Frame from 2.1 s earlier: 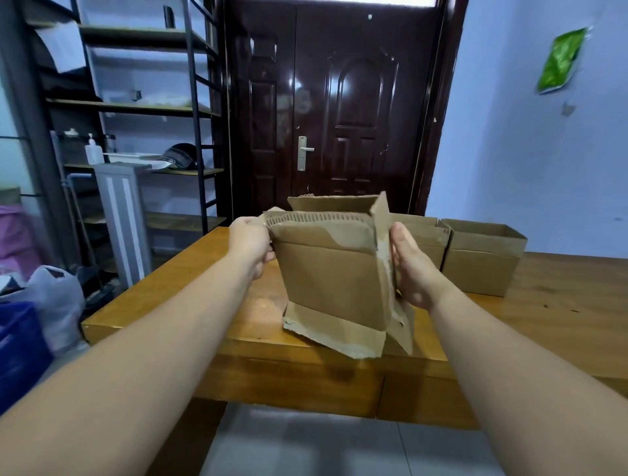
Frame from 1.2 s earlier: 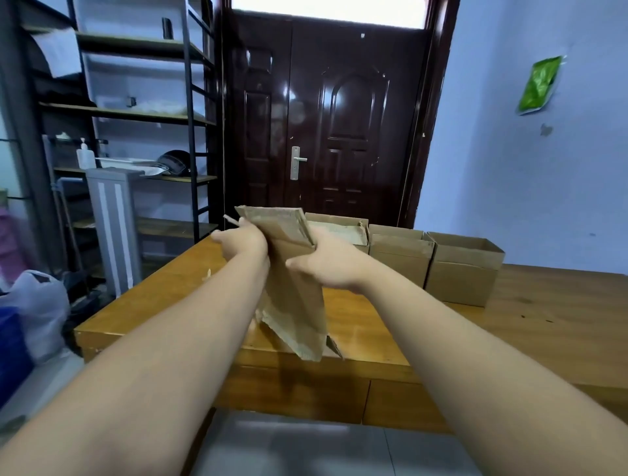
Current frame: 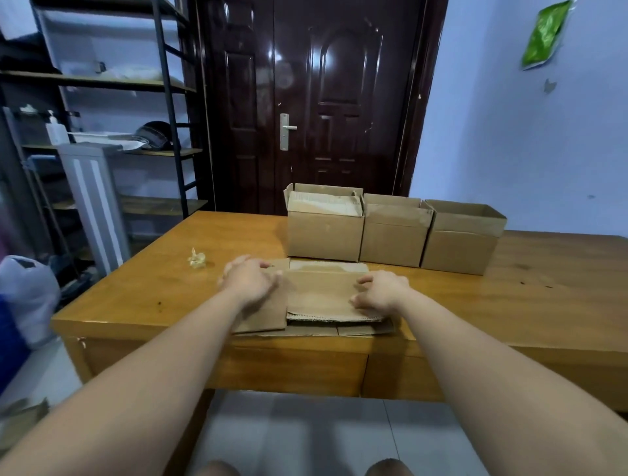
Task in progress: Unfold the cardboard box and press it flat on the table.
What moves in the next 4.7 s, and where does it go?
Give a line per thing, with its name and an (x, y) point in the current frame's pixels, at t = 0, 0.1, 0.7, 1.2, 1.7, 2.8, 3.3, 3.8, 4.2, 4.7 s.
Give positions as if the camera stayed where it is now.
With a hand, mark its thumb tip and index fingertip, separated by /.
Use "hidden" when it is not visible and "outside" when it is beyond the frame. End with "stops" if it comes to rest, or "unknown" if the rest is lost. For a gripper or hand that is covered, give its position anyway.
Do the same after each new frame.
brown cardboard box with torn flaps: (312, 296) (319, 284) (312, 264) (251, 296) stops
brown cardboard box with pale torn patches: (325, 224) (325, 224) (325, 224) (325, 224) (292, 198) (272, 218) (302, 212) (283, 243) (296, 253) (296, 252)
strip of clear packing tape: hidden hidden hidden hidden hidden (251, 209) (308, 190) (281, 212) (303, 216) (305, 211)
left hand: (281, 270)/(268, 261) (302, 263)/(289, 261) (318, 277)/(300, 263) (291, 266)/(286, 247) (263, 258)/(260, 248) (256, 244)/(280, 248) (283, 244)/(292, 248) (270, 272)/(268, 269) (252, 259)/(266, 265) (249, 267)/(259, 266)
right hand: (347, 296)/(355, 281) (343, 286)/(349, 275) (344, 271)/(344, 264) (321, 223)/(314, 183) (297, 235)/(296, 208) (331, 192)/(309, 207) (337, 217)/(330, 235) (338, 253)/(331, 254) (348, 266)/(349, 273) (349, 266)/(342, 272)

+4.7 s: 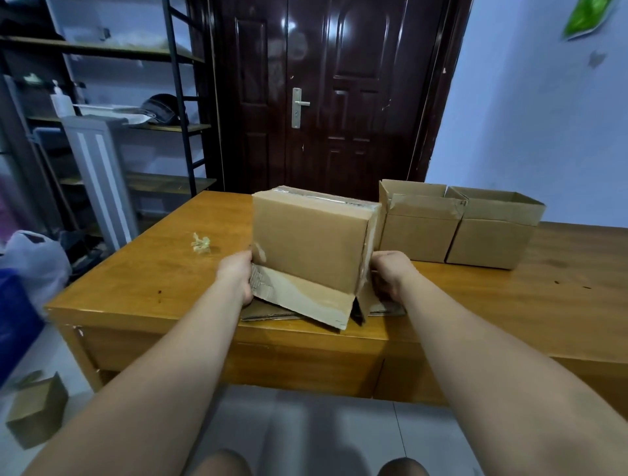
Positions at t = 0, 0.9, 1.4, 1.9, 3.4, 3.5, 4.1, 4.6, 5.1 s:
brown cardboard box with pale torn patches: (312, 250) (322, 261) (321, 262) (309, 263) (300, 259) (300, 260) (304, 261) (317, 268) (315, 263)
strip of clear packing tape: (319, 196) (317, 222) (317, 222) (317, 222) (301, 201) (300, 201) (338, 189) (334, 188) (329, 194)
left hand: (256, 255)/(267, 255) (279, 206)/(281, 219) (276, 211)/(270, 220) (263, 222)/(268, 224) (268, 189)/(275, 177) (272, 205)/(282, 194) (273, 217)/(288, 211) (300, 216)/(304, 211) (314, 220)/(319, 202)
right hand: (366, 259)/(358, 265) (354, 221)/(362, 210) (357, 220)/(355, 205) (285, 215)/(287, 212) (289, 207)/(295, 218) (293, 208)/(299, 218) (339, 194)/(331, 200) (308, 218)/(305, 218) (308, 219)/(307, 212)

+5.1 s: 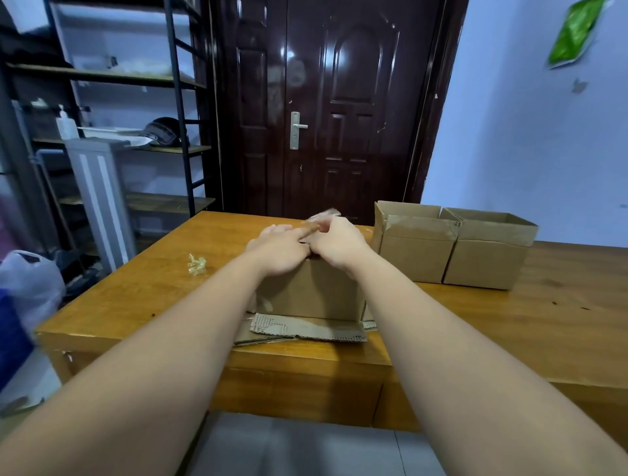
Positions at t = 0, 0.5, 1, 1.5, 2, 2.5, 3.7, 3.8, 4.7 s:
strip of clear packing tape: (325, 216) (339, 215) (324, 218) (363, 226) (364, 231) (373, 252) (406, 274) (399, 268) (306, 239)
left hand: (310, 241)/(316, 224) (310, 227)/(303, 233) (306, 228)/(301, 231) (303, 230)/(300, 233) (302, 230)/(301, 233) (303, 230)/(302, 233) (301, 230)/(300, 234) (301, 230)/(300, 234) (302, 234)/(300, 228)
right hand: (304, 241)/(303, 234) (309, 238)/(311, 239) (338, 228)/(320, 220) (375, 225)/(363, 222) (375, 242)/(371, 222) (378, 250)/(368, 254) (411, 257)/(400, 253) (411, 221)/(395, 238) (310, 201)/(306, 185)

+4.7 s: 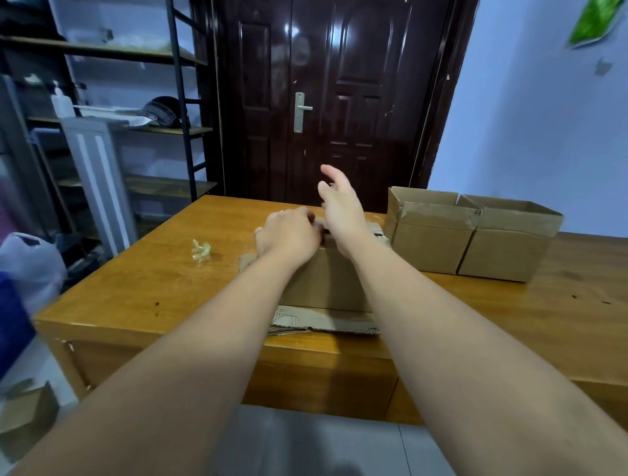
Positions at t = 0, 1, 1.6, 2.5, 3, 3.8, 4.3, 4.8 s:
brown cardboard box with pale torn patches: (324, 277) (315, 276) (339, 262) (340, 262) (322, 263) (360, 268) (359, 269) (367, 254)
strip of clear packing tape: (322, 226) hidden hidden (196, 255) (191, 256) (183, 258) stops
crumpled yellowish tape wad: (201, 251) (201, 251) (199, 253) (196, 255) (182, 258) stops
left hand: (314, 220)/(311, 214) (225, 188)/(242, 219) (207, 235)/(194, 223) (185, 251)/(188, 242) (292, 193)/(299, 205) (355, 215)/(351, 238) (354, 232)/(341, 226) (343, 207)/(322, 198)
right hand: (324, 185)/(319, 168) (268, 221)/(282, 215) (269, 221)/(280, 219) (270, 221)/(279, 221) (306, 201)/(302, 190) (403, 234)/(390, 235) (376, 242)/(389, 239) (437, 219)/(426, 211)

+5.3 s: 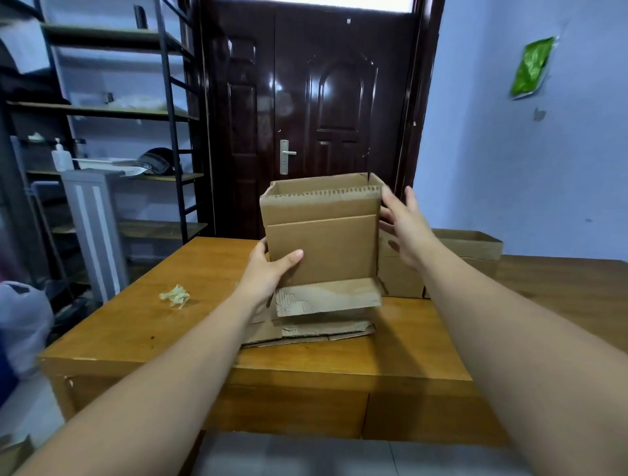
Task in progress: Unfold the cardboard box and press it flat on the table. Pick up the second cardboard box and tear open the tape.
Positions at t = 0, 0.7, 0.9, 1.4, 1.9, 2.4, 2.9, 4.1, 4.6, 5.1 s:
brown cardboard box with pale torn patches: (322, 245) (300, 252) (296, 264) (291, 302) (296, 299) (256, 324) stops
small brown cardboard box: (398, 270) (398, 270) (398, 270) (398, 270) (398, 270) (398, 270) (394, 254) (309, 278) (323, 268) (311, 259)
left hand: (300, 251)/(277, 236) (254, 247)/(253, 252) (261, 260)/(248, 258) (258, 308)/(268, 301) (311, 327)/(300, 301) (315, 294)/(302, 299) (327, 296)/(328, 298) (273, 276)/(295, 283) (271, 274)/(289, 281) (275, 284)/(273, 278)
right hand: (383, 187)/(399, 188) (363, 252)/(373, 261) (360, 265)/(365, 274) (345, 309)/(343, 306) (347, 304)/(352, 303) (366, 274)/(372, 250) (398, 254)/(392, 245) (335, 263)/(323, 277) (339, 288)/(337, 298) (361, 257)/(347, 269)

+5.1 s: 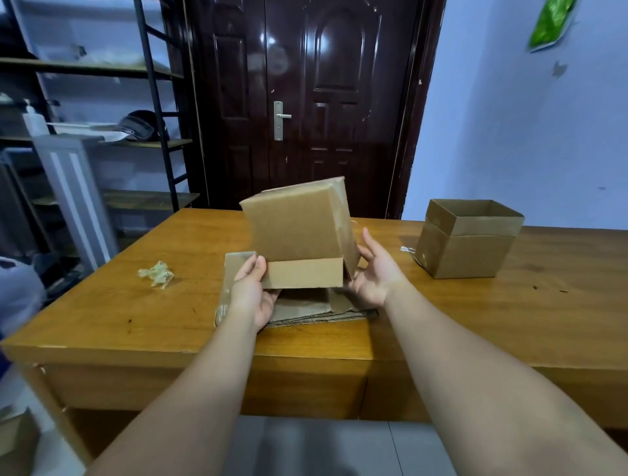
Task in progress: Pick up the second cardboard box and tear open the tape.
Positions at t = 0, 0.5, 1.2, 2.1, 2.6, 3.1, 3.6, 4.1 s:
small brown cardboard box: (301, 236) (306, 257) (299, 261) (298, 268) stops
left hand: (265, 261)/(263, 253) (259, 259)/(262, 263) (247, 268)/(246, 274) (251, 277)/(260, 247) (241, 216)/(255, 223) (269, 229)/(256, 235) (274, 228)/(251, 245) (274, 230)/(254, 242)
right hand: (360, 231)/(345, 244) (353, 269)/(345, 251) (348, 273)/(343, 259) (345, 268)/(338, 259) (352, 275)/(349, 275) (345, 215)/(338, 229) (324, 234)/(333, 244) (326, 235)/(335, 245)

